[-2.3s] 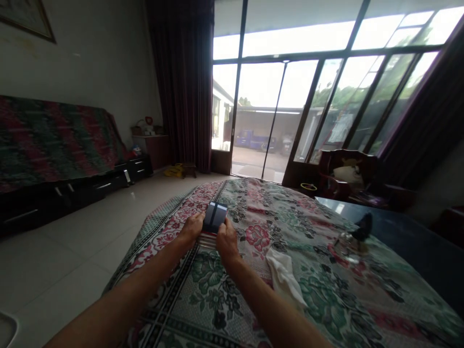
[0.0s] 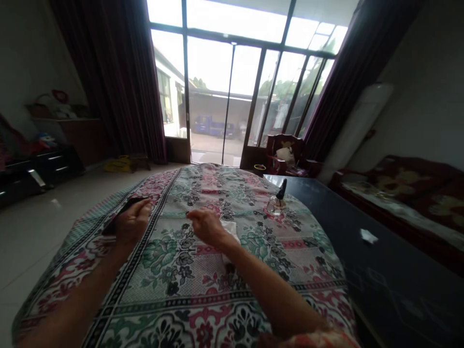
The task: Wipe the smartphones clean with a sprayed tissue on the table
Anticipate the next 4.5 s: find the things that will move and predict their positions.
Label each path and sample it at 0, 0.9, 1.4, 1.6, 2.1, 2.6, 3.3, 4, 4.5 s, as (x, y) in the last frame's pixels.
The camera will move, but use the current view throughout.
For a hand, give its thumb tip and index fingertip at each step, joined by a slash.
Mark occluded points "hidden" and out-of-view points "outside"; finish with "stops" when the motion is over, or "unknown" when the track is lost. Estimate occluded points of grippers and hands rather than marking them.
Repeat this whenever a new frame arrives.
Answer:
white tissue: (230, 235) (226, 226) (223, 229) (224, 229) (222, 233) (223, 231) (225, 216) stops
stack of white smartphones: (120, 235) (129, 233) stops
left hand: (149, 206)/(149, 201) (224, 222)/(225, 213) unknown
right hand: (196, 219)/(185, 219) (230, 216)/(226, 216) (226, 220)/(226, 224) (228, 220)/(228, 222) (233, 210)/(230, 216) (226, 220)/(225, 211) (235, 212)/(234, 207) (236, 216)/(235, 214) unknown

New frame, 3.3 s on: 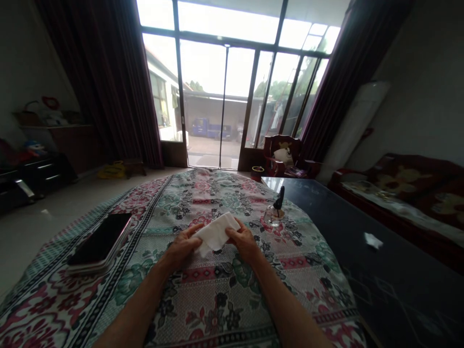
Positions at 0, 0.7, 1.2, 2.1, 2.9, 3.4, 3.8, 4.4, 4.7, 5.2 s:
white tissue: (215, 233) (214, 235) (212, 234) (220, 213) (206, 228) (210, 236) (210, 236) (209, 236) (208, 234) (203, 225)
clear spray bottle with black nozzle: (275, 214) (275, 214) (275, 214) (275, 214) (275, 214) (275, 214) (275, 214) (264, 221) (252, 241) (245, 257)
left hand: (202, 243)/(207, 225) (201, 237)/(205, 226) (199, 232)/(202, 225) (197, 219)/(204, 228) (192, 225)/(193, 220) (200, 234)/(199, 231) (200, 234)/(198, 231) (198, 234)/(199, 231) (197, 233)/(197, 229) (191, 226)/(192, 222)

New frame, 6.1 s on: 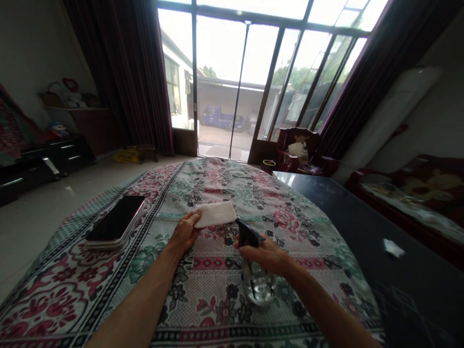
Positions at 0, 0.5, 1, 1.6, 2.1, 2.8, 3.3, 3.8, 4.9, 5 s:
white tissue: (215, 215) (214, 213) (214, 213) (212, 212) (209, 210) (211, 213) (211, 213) (211, 213) (224, 239) (227, 234)
clear spray bottle with black nozzle: (256, 269) (262, 269) (247, 265) (262, 243) (277, 241) (297, 213) stops
left hand: (202, 214)/(202, 209) (200, 213)/(201, 208) (201, 213)/(202, 208) (197, 211)/(198, 206) (195, 211)/(196, 204) (197, 212)/(198, 206) (197, 212)/(199, 205) (196, 212)/(198, 207) (214, 218)/(213, 215) (208, 215)/(208, 212)
right hand: (241, 250)/(236, 247) (246, 250)/(242, 245) (230, 255)/(221, 245) (249, 231)/(245, 228) (261, 229)/(258, 225) (286, 207)/(294, 198) (287, 215)/(292, 213) (298, 228)/(307, 231) (222, 230)/(220, 233) (224, 228)/(224, 230)

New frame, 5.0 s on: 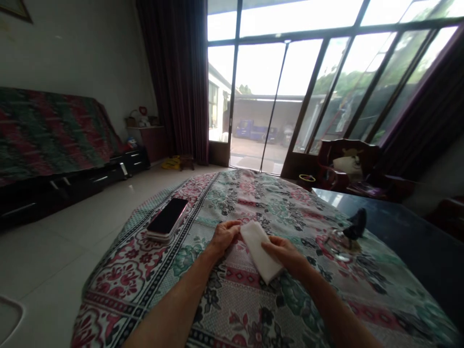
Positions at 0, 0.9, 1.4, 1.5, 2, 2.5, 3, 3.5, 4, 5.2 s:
white tissue: (260, 250) (255, 249) (254, 247) (253, 247) (254, 247) (254, 246) (251, 238) (249, 236) (261, 207) (248, 227)
dark blue smartphone: (167, 216) (173, 210) (188, 213) (212, 225) (232, 236) (236, 235) (236, 236) (236, 238) hidden (243, 247)
left hand: (243, 226)/(242, 224) (180, 219)/(170, 210) (190, 223)/(187, 206) (208, 234)/(206, 215) (236, 250)/(228, 229) (237, 244)/(229, 227) (228, 234)/(231, 223) (233, 229)/(234, 222) unknown
right hand: (259, 243)/(258, 245) (267, 232)/(273, 219) (259, 236)/(259, 225) (259, 237)/(258, 226) (257, 246)/(260, 230) (256, 238)/(258, 225) (256, 230)/(258, 219) (253, 231)/(252, 218) (270, 217)/(263, 205) (245, 239)/(237, 230)

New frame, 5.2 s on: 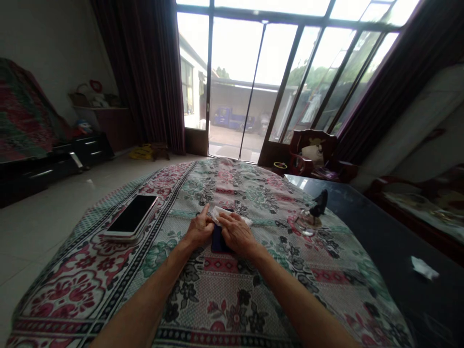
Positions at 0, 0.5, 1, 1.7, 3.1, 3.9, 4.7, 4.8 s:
white tissue: (226, 216) (224, 211) (228, 237) (228, 208) (225, 206) (224, 205) (222, 205) (222, 210)
dark blue smartphone: (221, 236) (225, 235) (227, 229) (228, 228) (224, 223) (224, 223) (224, 221) (226, 218)
left hand: (211, 224)/(209, 203) (212, 226)/(210, 205) (212, 225)/(216, 207) (232, 237)/(219, 208) (229, 236)/(213, 207) (231, 234)/(212, 206) (220, 232)/(217, 207) (220, 232)/(216, 206)
right hand: (224, 228)/(215, 219) (223, 222)/(216, 216) (229, 252)/(219, 242) (231, 215)/(224, 210) (228, 212)/(221, 208) (227, 210)/(220, 208) (228, 212)/(220, 209) (228, 217)/(219, 215)

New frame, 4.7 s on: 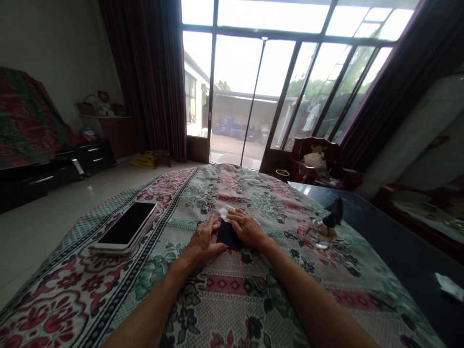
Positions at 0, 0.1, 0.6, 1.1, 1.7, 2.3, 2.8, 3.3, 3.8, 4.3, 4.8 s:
white tissue: (226, 214) (226, 219) (229, 236) (228, 239) (229, 209) (227, 242) (228, 217) (229, 217) (227, 240) (228, 214) (233, 209)
dark blue smartphone: (228, 232) (230, 229) (232, 224) (233, 223) (232, 231) (233, 223) (232, 230) (231, 231) (233, 219) (231, 229) (232, 228)
left hand: (224, 245)/(220, 216) (224, 245)/(220, 216) (225, 245)/(221, 225) (224, 245)/(225, 231) (224, 246)/(222, 229) (226, 244)/(222, 230) (224, 245)/(223, 230) (224, 244)/(221, 230) (225, 245)/(222, 234) (223, 240)/(222, 233) (221, 240)/(222, 230)
right hand: (232, 222)/(224, 218) (232, 227)/(223, 226) (238, 240)/(227, 242) (238, 244)/(225, 244) (235, 212)/(227, 212) (235, 246)/(225, 249) (233, 220)/(225, 221) (234, 220)/(226, 222) (238, 243)/(227, 248) (234, 220)/(226, 220) (236, 214)/(230, 215)

